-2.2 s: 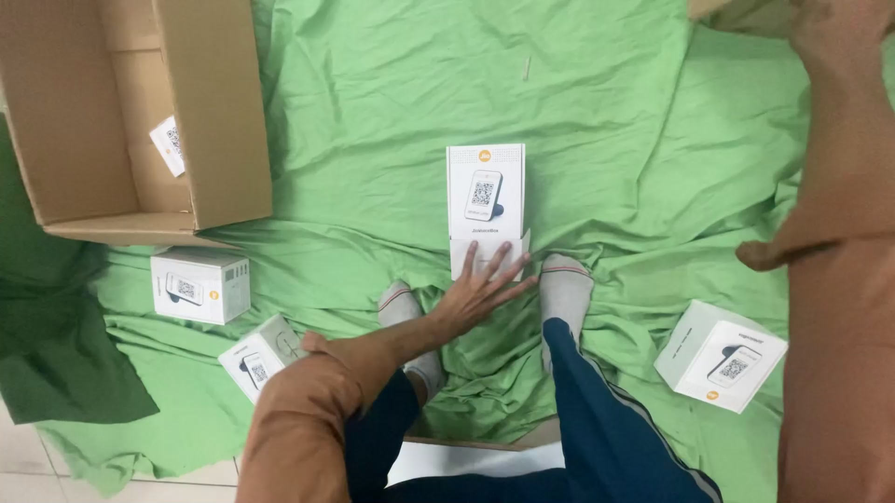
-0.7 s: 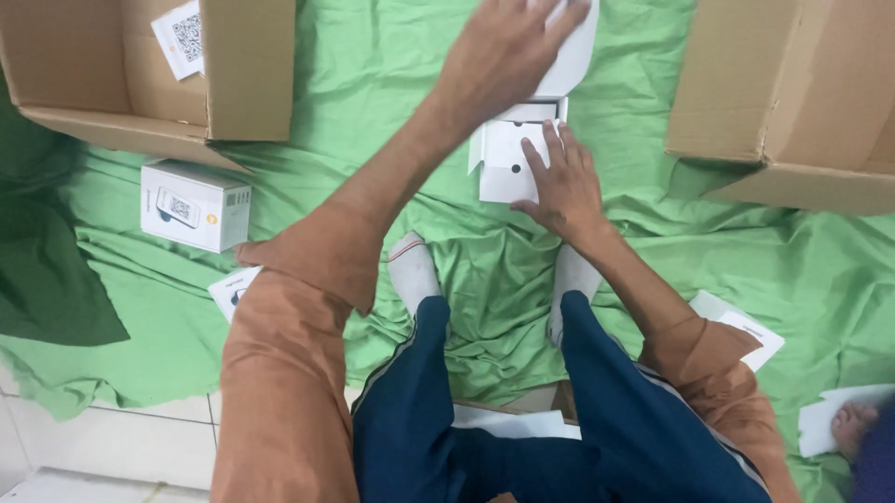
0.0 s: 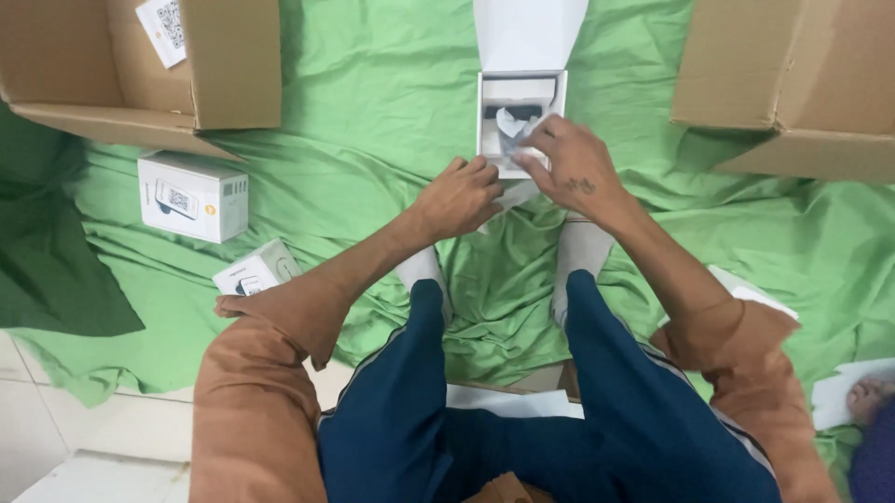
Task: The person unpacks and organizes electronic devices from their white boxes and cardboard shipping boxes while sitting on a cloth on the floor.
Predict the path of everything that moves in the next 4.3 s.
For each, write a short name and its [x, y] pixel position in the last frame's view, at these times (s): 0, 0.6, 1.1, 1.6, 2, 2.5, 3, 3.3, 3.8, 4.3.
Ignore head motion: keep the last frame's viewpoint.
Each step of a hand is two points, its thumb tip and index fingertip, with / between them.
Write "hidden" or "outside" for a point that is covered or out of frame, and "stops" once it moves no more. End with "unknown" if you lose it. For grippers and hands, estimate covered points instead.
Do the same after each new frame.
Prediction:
white product box with QR device picture: [520, 126] [534, 140] [526, 135] [531, 136] [530, 126] [531, 135] [535, 139] [540, 136] [542, 133] [524, 149]
black cable and wrapped charger: [516, 123] [505, 136] [508, 142] [525, 132] [588, 80] outside [852, 122] [846, 123] [863, 116] [889, 96]
left hand: [494, 213]/[494, 191] [496, 187]/[486, 182] [494, 181]/[496, 167] [514, 197]/[508, 142] [501, 169]/[508, 145] [527, 179]/[534, 156] [541, 128]/[554, 118] [545, 104]/[563, 95] [582, 115]/[613, 90] [841, 144]/[890, 91]
right hand: [515, 167]/[521, 149] [514, 157]/[519, 146] [513, 164]/[513, 135] [514, 143]/[529, 115] [563, 87]/[581, 68] [889, 76]/outside [854, 104]/[862, 108] [850, 104]/[855, 108] [864, 97]/[871, 104] [876, 102]/outside

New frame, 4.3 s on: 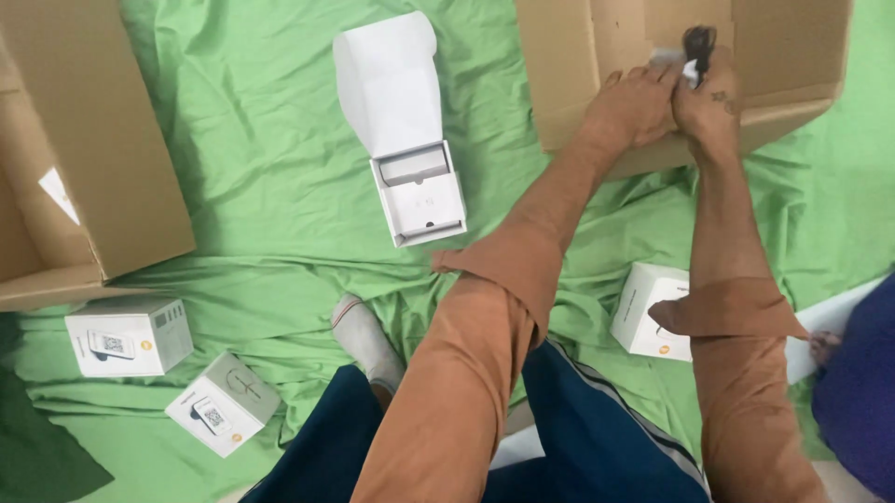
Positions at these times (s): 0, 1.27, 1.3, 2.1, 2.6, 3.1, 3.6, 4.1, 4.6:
white product box with QR device picture: [418, 191] [417, 203] [417, 201] [415, 203] [413, 200] [417, 196] [409, 201] [430, 224] [429, 222]
black cable and wrapped charger: [689, 57] [563, 158] stops
left hand: [675, 106]/[690, 53] [417, 275]/[431, 242] [414, 268]/[426, 236] [397, 231]/[384, 202] [410, 222]/[394, 183] [399, 230]/[393, 171] [380, 187]/[351, 161] [368, 189]/[356, 171] [390, 242]/[371, 218]
right hand: [686, 64]/[705, 46] [454, 261]/[439, 238] [453, 255]/[441, 234] [439, 233]/[417, 191] [427, 196]/[406, 175] [429, 223]/[404, 176] [427, 210]/[411, 154] [440, 168]/[445, 119] [447, 231]/[436, 181]

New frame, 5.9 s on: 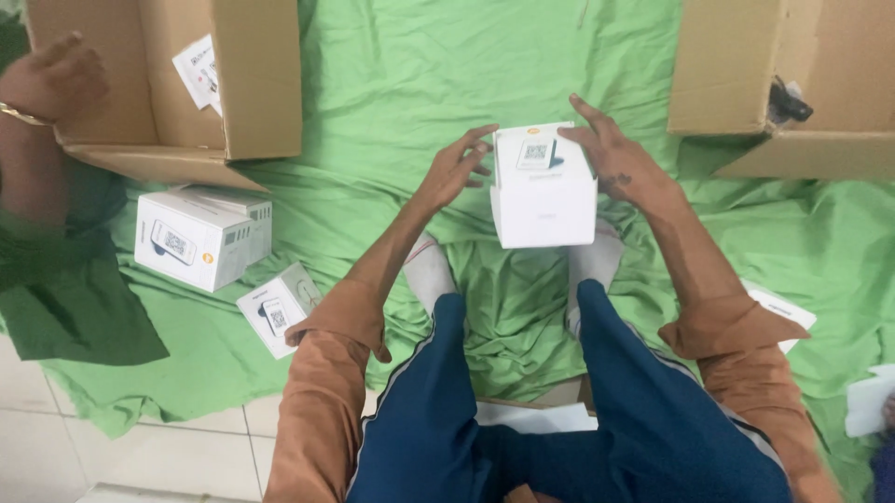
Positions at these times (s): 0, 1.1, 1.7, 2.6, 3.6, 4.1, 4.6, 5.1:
white product box with QR device picture: [544, 184] [531, 150] [532, 115] [531, 97] [543, 130] outside [859, 339] outside
left hand: [489, 162]/[498, 134] [498, 173]/[467, 128] [495, 140]/[483, 89] [495, 93]/[488, 80] [505, 150]/[498, 87] [748, 307]/[841, 258] [793, 303]/[762, 249] [855, 258]/[831, 229]
right hand: [581, 168]/[562, 130] [552, 198]/[594, 134] [569, 154]/[576, 90] [566, 111]/[575, 61] [548, 160]/[583, 90] [765, 321]/[878, 302] [799, 367]/[844, 372] [887, 311]/[867, 310]

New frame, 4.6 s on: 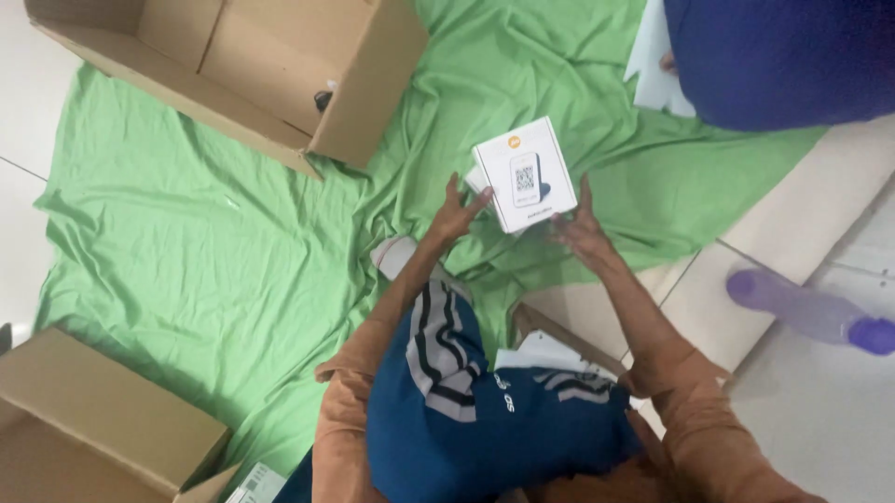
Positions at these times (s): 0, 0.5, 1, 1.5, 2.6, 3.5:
white product box with QR device picture: [523, 175] [508, 99] [417, 296] stops
white product box with QR device picture: outside outside outside outside [229, 471] [284, 386]
left hand: [489, 193]/[452, 177] [481, 116]/[466, 108] [339, 290]/[339, 280] outside [246, 471]/[252, 435] [308, 384]/[282, 384]
right hand: [545, 217]/[586, 164] [525, 125]/[537, 120] [443, 168]/[442, 126] outside [208, 462]/[192, 438] [297, 365]/[277, 341]

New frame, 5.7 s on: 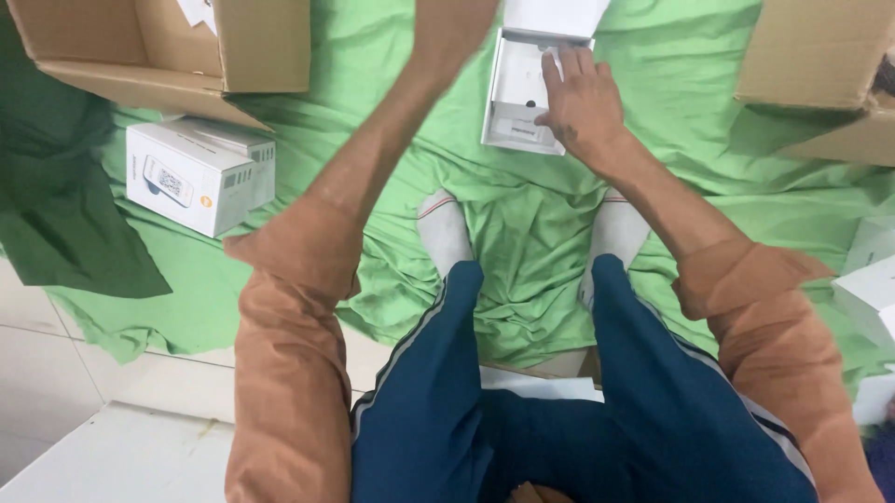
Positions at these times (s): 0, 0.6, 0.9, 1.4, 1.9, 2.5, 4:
white product box with QR device picture: [533, 92] [540, 89] [541, 90] [538, 87] [540, 104] [541, 116] [774, 82]
black cable and wrapped charger: hidden [534, 70] [528, 73] [528, 65] [526, 89] [534, 94] hidden
right hand: [536, 116]/[545, 55] [543, 123]/[542, 77] [534, 92]/[545, 93] [542, 81]/[541, 54] [534, 108]/[542, 67] [532, 132]/[542, 66] outside

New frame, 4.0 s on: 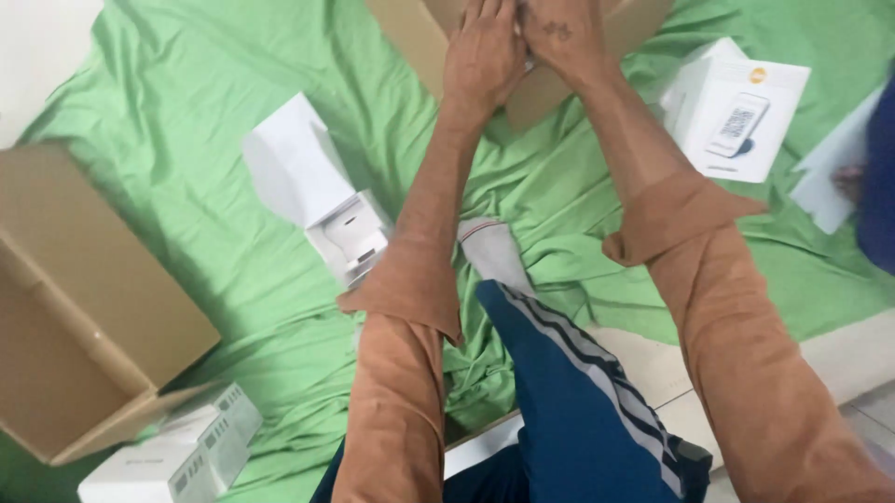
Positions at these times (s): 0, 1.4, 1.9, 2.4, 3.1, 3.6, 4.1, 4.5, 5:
white product box with QR device picture: [350, 238] [350, 238] [295, 255] [255, 261] [254, 263] [265, 251] [252, 260] [265, 248] [264, 263]
large open cardboard box: [517, 35] [481, 27] [355, 164] stops
left hand: [516, 35]/[512, 1] [455, 182]/[442, 138] [269, 195]/[257, 188] [299, 240]/[255, 201] [352, 264]/[305, 228] [327, 218]/[309, 196] [327, 241]/[314, 225] [353, 229]/[344, 199] [336, 260]/[312, 247]
right hand: [515, 15]/[525, 8] [498, 159]/[476, 134] [310, 138]/[333, 138] [354, 197]/[319, 134] [357, 189]/[343, 149] [349, 193]/[328, 145] [348, 199]/[329, 150] [348, 207]/[325, 152] [374, 240]/[334, 202]

